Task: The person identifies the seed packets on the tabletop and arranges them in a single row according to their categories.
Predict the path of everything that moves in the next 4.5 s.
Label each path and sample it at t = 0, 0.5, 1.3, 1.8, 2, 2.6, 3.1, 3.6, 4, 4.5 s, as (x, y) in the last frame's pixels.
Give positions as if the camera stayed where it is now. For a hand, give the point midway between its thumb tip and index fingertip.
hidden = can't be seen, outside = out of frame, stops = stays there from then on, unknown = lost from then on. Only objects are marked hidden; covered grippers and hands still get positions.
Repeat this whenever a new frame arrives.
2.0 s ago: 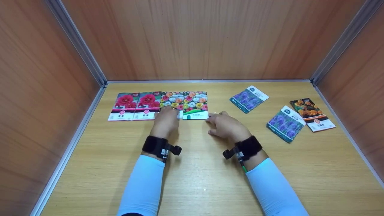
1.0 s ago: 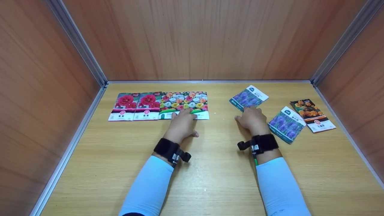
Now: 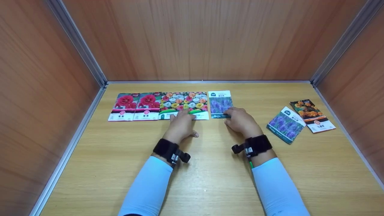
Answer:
purple lavender seed packet: (286, 125) (286, 125) (286, 125) (286, 125) (286, 125) (286, 122) (261, 108) (257, 108) (251, 106) (248, 105)
right hand: (222, 117) (220, 118) (220, 119) (220, 118) (227, 114) (265, 113) (244, 111) (252, 113) (245, 115) (243, 115)

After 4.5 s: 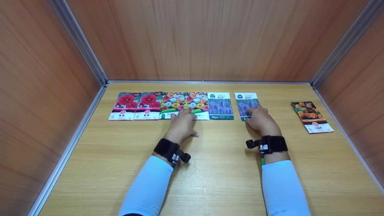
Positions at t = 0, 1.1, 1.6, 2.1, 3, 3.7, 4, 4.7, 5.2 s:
orange marigold seed packet: (312, 117) (312, 117) (312, 117) (312, 117) (306, 115) (273, 107) (273, 107) (267, 106) (266, 106)
right hand: (243, 116) (236, 115) (235, 115) (249, 112) (280, 117) (263, 110) (271, 116) (262, 115) (260, 114)

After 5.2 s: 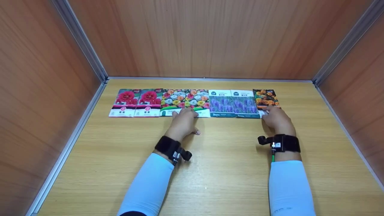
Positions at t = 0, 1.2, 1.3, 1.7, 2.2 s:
right hand: (261, 112) (258, 112) (258, 113) (255, 111) (251, 107)

